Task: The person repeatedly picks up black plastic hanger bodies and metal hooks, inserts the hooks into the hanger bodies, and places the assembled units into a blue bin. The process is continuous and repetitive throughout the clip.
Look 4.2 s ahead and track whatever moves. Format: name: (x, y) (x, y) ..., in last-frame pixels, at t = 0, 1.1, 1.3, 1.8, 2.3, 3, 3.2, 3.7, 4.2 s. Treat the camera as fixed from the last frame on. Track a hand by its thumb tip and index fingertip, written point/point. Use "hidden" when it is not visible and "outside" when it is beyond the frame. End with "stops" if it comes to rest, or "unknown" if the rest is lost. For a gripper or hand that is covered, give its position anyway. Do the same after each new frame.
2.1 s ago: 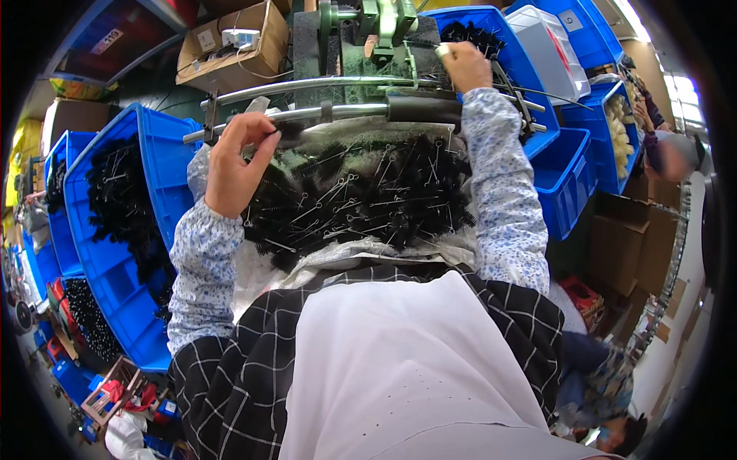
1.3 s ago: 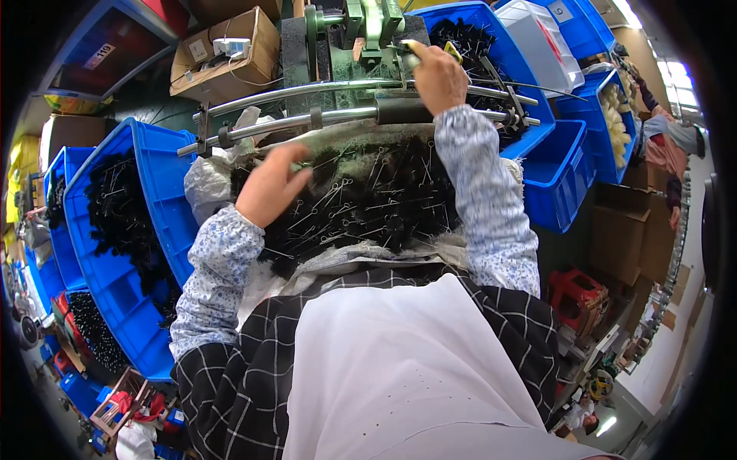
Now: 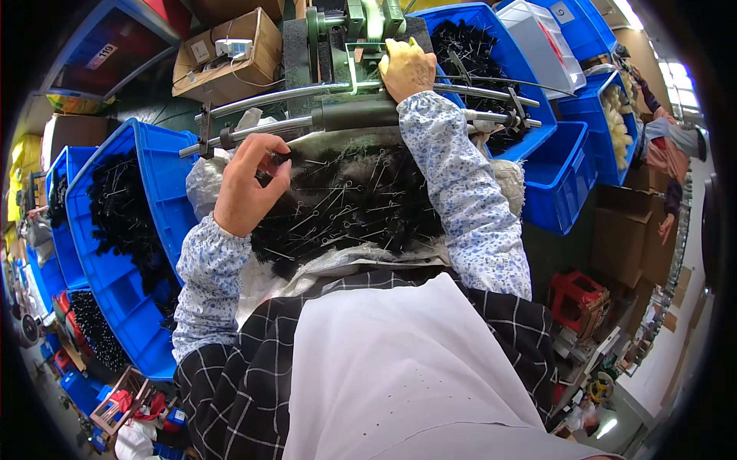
black bristle brush with wire handle: (288, 159) (370, 108) (415, 47) (405, 46) (409, 47) (406, 46) (427, 46) hidden hidden
black bristle brush with wire handle: hidden hidden hidden hidden (295, 166) (293, 140) (316, 143) (361, 126) (404, 46)
left hand: (283, 168)/(281, 150) (327, 159)/(321, 123) (312, 198)/(317, 171) (317, 203)/(322, 180) (300, 175)/(293, 153) (287, 158)/(285, 132) (300, 160)/(294, 137) (353, 140)/(353, 124) (298, 187)/(295, 158)
right hand: (384, 57)/(391, 52) (380, 104)/(379, 91) (431, 57)/(427, 48) (420, 52)/(415, 43) (423, 60)/(428, 45) (421, 56)/(423, 44) (444, 48)/(439, 39) (373, 131)/(370, 116) (419, 51)/(411, 44)

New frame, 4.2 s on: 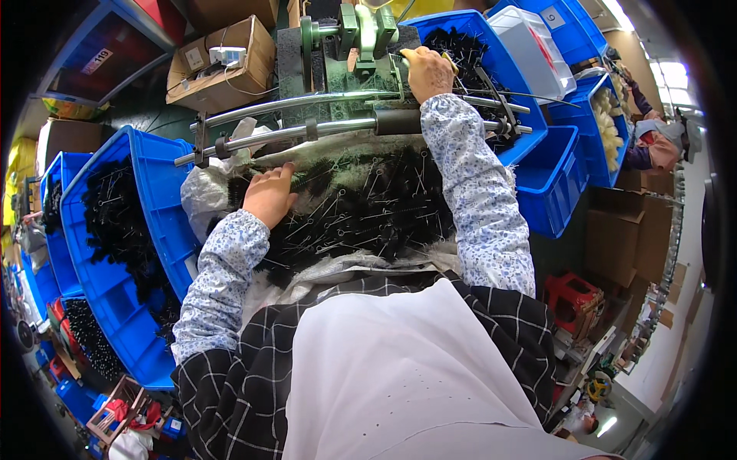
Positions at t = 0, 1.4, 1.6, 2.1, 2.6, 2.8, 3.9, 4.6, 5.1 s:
black bristle brush with wire handle: hidden (294, 157) (316, 163) (348, 141) (396, 57) (394, 57) (365, 58) (424, 57) hidden
black bristle brush with wire handle: hidden hidden hidden hidden hidden hidden (313, 172) (321, 159) (370, 107)
left hand: (291, 196)/(289, 167) (284, 174)/(285, 150) (290, 172)/(296, 152) (343, 153)/(345, 128) (327, 181)/(329, 162) (332, 183)/(330, 167) (310, 185)/(310, 167) (313, 165)/(312, 150) (340, 162)/(334, 128)
right hand: (411, 60)/(403, 52) (413, 67)/(416, 56) (432, 55)/(426, 49) (365, 151)/(357, 134) (408, 66)/(407, 56) (408, 66)/(405, 57) (381, 67)/(386, 59) (451, 53)/(448, 50) (389, 101)/(386, 91)

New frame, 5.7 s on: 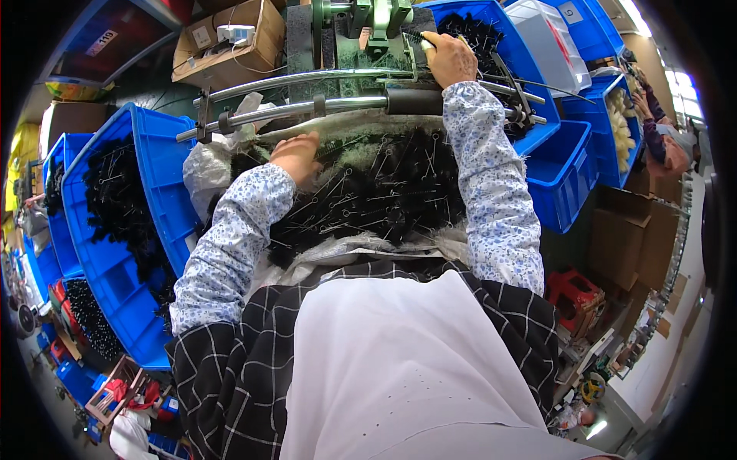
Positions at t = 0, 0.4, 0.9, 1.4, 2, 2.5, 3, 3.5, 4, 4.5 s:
black bristle brush with wire handle: (412, 38) (411, 32) (378, 35) (414, 39) (469, 39) hidden hidden hidden hidden hidden
black bristle brush with wire handle: hidden hidden (176, 300) (203, 289) hidden hidden hidden hidden hidden hidden
black bristle brush with wire handle: hidden hidden hidden hidden hidden (210, 208) (215, 206) (212, 223) (298, 196) (316, 176)
left hand: (313, 165)/(312, 145) (301, 163)/(305, 147) (170, 320)/(168, 303) (197, 293)/(193, 282) (193, 225)/(193, 211) (215, 239)/(196, 211) (219, 227)/(207, 213) (219, 241)/(218, 225) (322, 218)/(307, 171) (304, 220)/(286, 157)
right hand: (426, 43)/(423, 32) (425, 42)/(430, 25) (395, 46)/(401, 32) (436, 48)/(439, 35) (489, 43)/(479, 36) (532, 82)/(543, 66) (518, 87)/(524, 69) (495, 74)/(496, 47) (342, 195)/(325, 178) (358, 169)/(340, 159)

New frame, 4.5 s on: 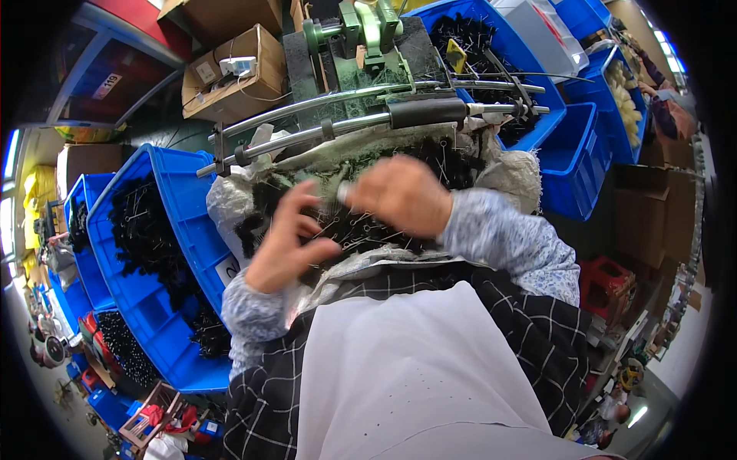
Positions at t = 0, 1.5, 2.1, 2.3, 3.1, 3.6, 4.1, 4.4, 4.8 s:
black bristle brush with wire handle: (332, 198) (408, 47) (377, 50) (406, 46) hidden hidden hidden hidden hidden
black bristle brush with wire handle: hidden hidden (295, 189) (284, 177) (344, 157) (408, 47) (397, 49) (393, 44) (395, 50)
black bristle brush with wire handle: hidden hidden hidden hidden hidden hidden hidden (294, 200) (296, 184)
left hand: (326, 240)/(302, 183) (288, 219)/(291, 198) (278, 206)/(276, 185) (268, 201)/(262, 186) (329, 174)/(327, 154) (303, 222)/(302, 197) (298, 222)/(306, 200) (302, 205)/(304, 183) (295, 195)/(292, 173)
right hand: (370, 186)/(352, 179) (424, 60)/(428, 42) (395, 57)/(398, 50) (424, 54)/(425, 43) (457, 64)/(460, 52) (422, 53)/(414, 48) (414, 54)/(408, 47) (410, 53)/(407, 37) (413, 59)/(415, 45)

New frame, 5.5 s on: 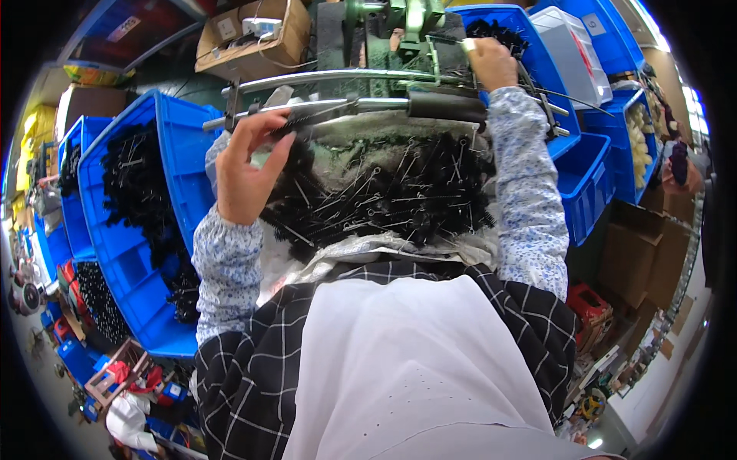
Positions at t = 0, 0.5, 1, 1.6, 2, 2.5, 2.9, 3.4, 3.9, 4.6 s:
black bristle brush with wire handle: (304, 117) (389, 123) (437, 40) (440, 37) (412, 38) (443, 44) hidden hidden hidden hidden
black bristle brush with wire handle: hidden (244, 188) (248, 186) (235, 180) (264, 157) (293, 148) (347, 134) (447, 41) (434, 36) (442, 37)
black bristle brush with wire handle: hidden hidden hidden hidden hidden hidden hidden hidden (293, 159) (297, 137)
left hand: (289, 139)/(281, 122) (380, 143)/(379, 120) (254, 190)/(245, 171) (243, 185)/(236, 169) (263, 172)/(254, 151) (277, 156)/(277, 134) (331, 149)/(332, 130) (291, 145)/(280, 125) (296, 166)/(291, 149) (284, 152)/(280, 134)
right hand: (466, 48)/(466, 38) (443, 104)/(434, 83) (454, 47)/(449, 38) (449, 49)/(457, 36) (428, 49)/(432, 44) (465, 50)/(468, 41) (511, 52)/(511, 39) (455, 50)/(448, 42) (446, 45)/(441, 35) (451, 53)/(457, 39)

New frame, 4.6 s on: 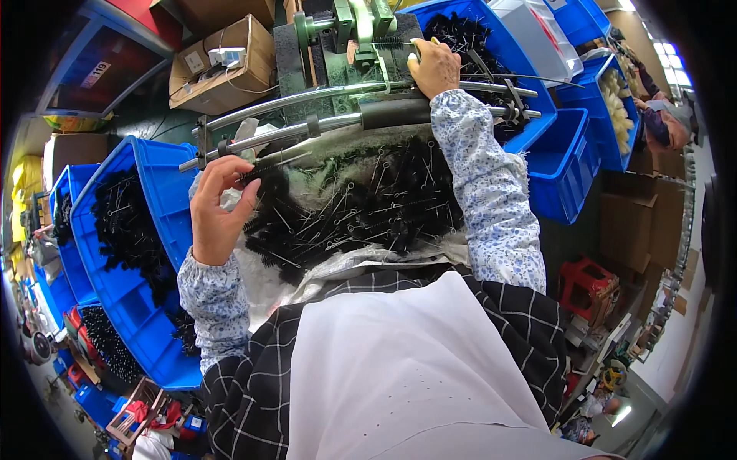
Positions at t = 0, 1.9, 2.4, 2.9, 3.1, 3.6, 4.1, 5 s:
black bristle brush with wire handle: (265, 168) (388, 45) (401, 44) (361, 47) (397, 46) hidden hidden hidden
black bristle brush with wire handle: hidden (277, 183) (277, 174) (284, 162) (278, 155) (322, 147) (399, 46) (392, 45)
left hand: (255, 184)/(248, 168) (279, 184)/(274, 170) (271, 184)/(263, 169) (272, 176)/(266, 162) (262, 176)/(255, 162) (308, 162)/(300, 148) (288, 182)/(274, 159) (299, 196)/(288, 171)
right hand: (408, 55)/(413, 40) (405, 49)/(396, 40) (413, 57)/(420, 40) (377, 56)/(383, 49) (410, 56)/(415, 43) (467, 38)/(466, 29) (414, 54)/(408, 46) (408, 56)/(413, 43)

